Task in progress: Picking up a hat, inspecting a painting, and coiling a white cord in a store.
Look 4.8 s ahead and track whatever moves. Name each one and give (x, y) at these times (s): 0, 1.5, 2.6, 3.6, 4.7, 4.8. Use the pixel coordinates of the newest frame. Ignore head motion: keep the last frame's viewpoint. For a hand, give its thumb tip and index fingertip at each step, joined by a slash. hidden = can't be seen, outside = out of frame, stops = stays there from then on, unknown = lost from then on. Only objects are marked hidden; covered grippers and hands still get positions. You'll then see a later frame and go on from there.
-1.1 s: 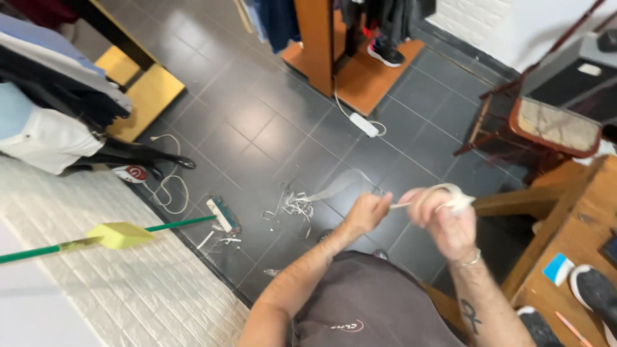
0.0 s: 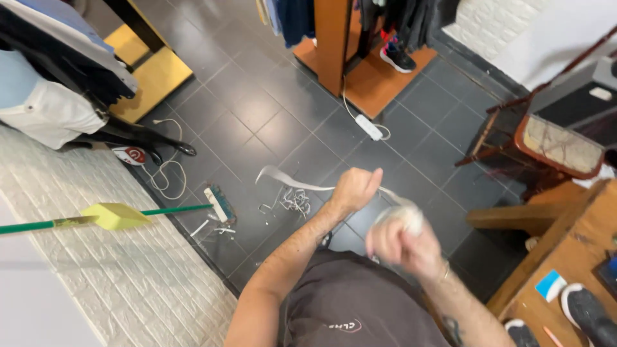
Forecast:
white cord: (405, 212) (378, 245) (387, 213) (288, 162) (346, 196) (353, 192)
left hand: (380, 173)/(365, 190) (390, 230)/(398, 226) (387, 207)/(383, 205) (307, 186)/(304, 171) (347, 193)/(348, 184) (350, 191)/(353, 181)
right hand: (403, 221)/(396, 250) (360, 253)/(378, 265) (394, 199)/(395, 217) (419, 216)/(399, 226) (355, 189)/(353, 183) (361, 188)/(359, 181)

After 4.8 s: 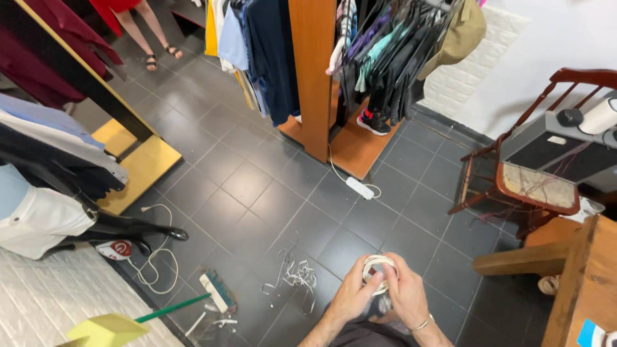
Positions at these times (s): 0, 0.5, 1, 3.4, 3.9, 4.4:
white cord: (379, 274) (400, 233) (397, 213) outside outside outside
left hand: (379, 275)/(376, 262) (411, 232)/(397, 219) (394, 199)/(391, 200) outside outside outside
right hand: (386, 268)/(382, 260) (413, 225)/(402, 225) (405, 204)/(396, 203) unknown

